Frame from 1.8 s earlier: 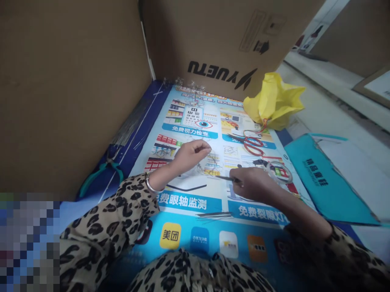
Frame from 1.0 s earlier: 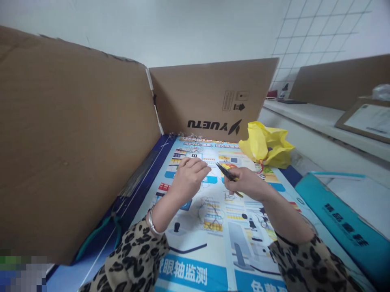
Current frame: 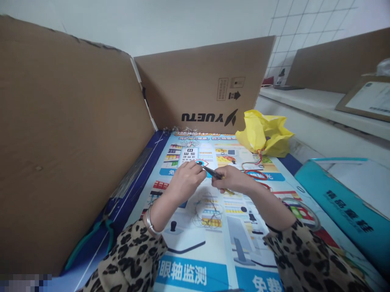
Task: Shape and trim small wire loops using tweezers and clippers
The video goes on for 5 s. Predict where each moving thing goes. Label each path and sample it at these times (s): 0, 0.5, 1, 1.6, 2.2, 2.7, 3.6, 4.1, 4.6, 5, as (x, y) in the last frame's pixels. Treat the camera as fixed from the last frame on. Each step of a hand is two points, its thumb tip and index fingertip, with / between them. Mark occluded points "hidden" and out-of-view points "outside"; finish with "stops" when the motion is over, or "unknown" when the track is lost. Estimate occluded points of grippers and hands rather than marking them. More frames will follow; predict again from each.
yellow-handled needle-nose pliers: (216, 175) (216, 175) (214, 174) (216, 172) (218, 167) (217, 168) (216, 169) (215, 169) (218, 168) (221, 174)
left hand: (203, 176)/(202, 177) (202, 180)/(202, 181) (204, 181)/(203, 182) (200, 177)/(202, 179) (206, 172)/(205, 173) (207, 172)/(204, 173) (205, 172)/(203, 173) (205, 172)/(203, 174) (201, 167)/(198, 172) (195, 164)/(190, 169)
right hand: (217, 185)/(217, 186) (215, 183)/(215, 184) (214, 183)/(213, 183) (212, 182)/(212, 181) (209, 174)/(211, 173) (207, 175)/(210, 174) (206, 174)/(210, 174) (206, 175)/(209, 175) (211, 168)/(211, 172) (215, 173)/(216, 174)

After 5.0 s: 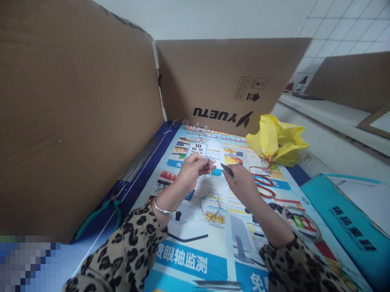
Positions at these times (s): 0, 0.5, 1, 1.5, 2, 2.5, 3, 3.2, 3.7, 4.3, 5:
yellow-handled needle-nose pliers: (231, 174) (225, 176) (225, 177) (225, 176) (225, 176) (225, 176) stops
left hand: (210, 160)/(203, 164) (212, 161)/(202, 165) (212, 163)/(203, 166) (211, 164)/(203, 166) (211, 166)/(204, 167) (211, 166)/(204, 167) (212, 162)/(206, 164) (214, 162)/(209, 165) (215, 167)/(211, 170) (213, 167)/(211, 168) (215, 166)/(215, 166)
right hand: (225, 172)/(225, 173) (230, 174)/(227, 170) (229, 173)/(228, 171) (229, 173)/(227, 171) (228, 173)/(228, 171) (229, 173)/(228, 172) (226, 176)/(228, 179) (222, 177)/(225, 179) (219, 182)/(226, 184) (226, 175)/(226, 173) (229, 174)/(226, 171)

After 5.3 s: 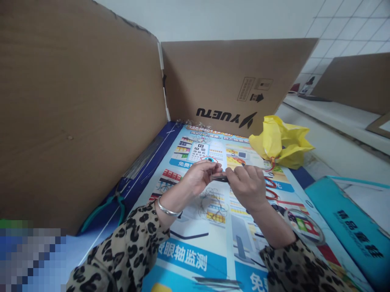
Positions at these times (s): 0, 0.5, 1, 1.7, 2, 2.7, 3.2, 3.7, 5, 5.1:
yellow-handled needle-nose pliers: (225, 178) (225, 179) (224, 179) (224, 180) (223, 182) (237, 181) (237, 193) (232, 196) (225, 201) (225, 201)
left hand: (218, 165)/(215, 166) (218, 167)/(214, 167) (218, 164)/(213, 167) (221, 172)/(217, 177) (220, 175)/(222, 180) (222, 179)/(219, 183) (212, 190)/(211, 189) (208, 190)/(207, 193) (211, 189)/(207, 195) (211, 189)/(206, 195)
right hand: (230, 174)/(228, 171) (229, 174)/(228, 172) (228, 174)/(229, 175) (226, 181)/(229, 184) (224, 182)/(228, 186) (225, 180)/(224, 181) (227, 190)/(227, 190) (225, 194)/(222, 194) (223, 196)/(218, 196) (223, 196)/(218, 196)

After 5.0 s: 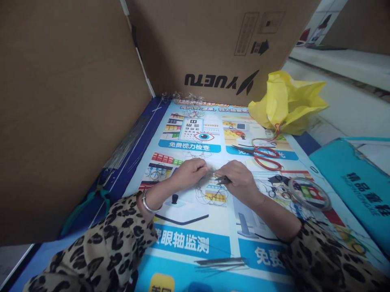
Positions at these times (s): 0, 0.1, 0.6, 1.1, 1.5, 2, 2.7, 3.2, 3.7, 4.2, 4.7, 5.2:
yellow-handled needle-nose pliers: (224, 179) (224, 179) (228, 175) (231, 173) (232, 171) (232, 176) (247, 159) (242, 162) (234, 178) (231, 175) (225, 175) (225, 176)
left hand: (208, 168)/(204, 175) (208, 168)/(203, 175) (208, 174)/(207, 173) (208, 176)/(212, 180) (212, 177)/(206, 184) (210, 175)/(207, 182) (209, 172)/(206, 175) (209, 169)/(203, 175) (207, 171)/(206, 176) (208, 172)/(208, 177) (210, 174)/(208, 179) (212, 174)/(206, 179)
right hand: (222, 174)/(217, 176) (222, 174)/(217, 175) (224, 174)/(218, 173) (223, 172)/(219, 171) (222, 171)/(220, 169) (223, 174)/(221, 173) (240, 158)/(231, 163) (239, 163)/(233, 168) (235, 177)/(234, 175) (241, 174)/(241, 179) (235, 173)/(234, 175) (235, 173)/(231, 171)

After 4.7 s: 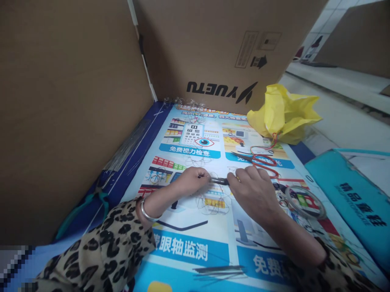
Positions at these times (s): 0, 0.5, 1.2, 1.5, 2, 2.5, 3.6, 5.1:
right hand: (235, 179)/(234, 181) (234, 179)/(231, 177) (232, 180)/(231, 180) (232, 181)/(231, 181) (232, 181)/(231, 182) (231, 182)/(232, 183) (228, 184)/(231, 185) (223, 184)/(219, 179)

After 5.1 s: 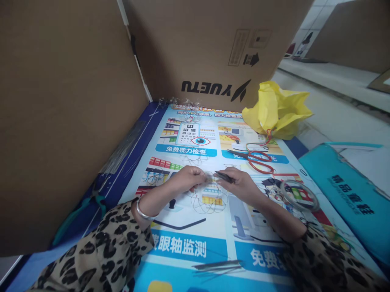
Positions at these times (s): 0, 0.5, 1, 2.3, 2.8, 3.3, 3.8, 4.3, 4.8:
yellow-handled needle-nose pliers: (226, 178) (229, 179) (221, 182) (225, 179) (221, 183) (224, 183) (233, 188) stops
thin wire loop frame: (207, 195) (209, 197) (210, 201) (212, 198) (213, 202) stops
left hand: (208, 178)/(203, 183) (209, 183)/(207, 186) (209, 184)/(207, 190) (204, 182)/(207, 185) (202, 187)/(206, 179) (206, 184)/(213, 183) (211, 181)/(209, 186) (209, 182)/(208, 187) (205, 179)/(204, 185)
right hand: (219, 182)/(216, 177) (221, 183)/(221, 183) (220, 183)/(216, 185) (218, 181)/(216, 181) (222, 186)/(219, 186) (224, 186)/(219, 187) (229, 192)/(234, 196) (228, 195)/(234, 201) (228, 194)/(238, 201)

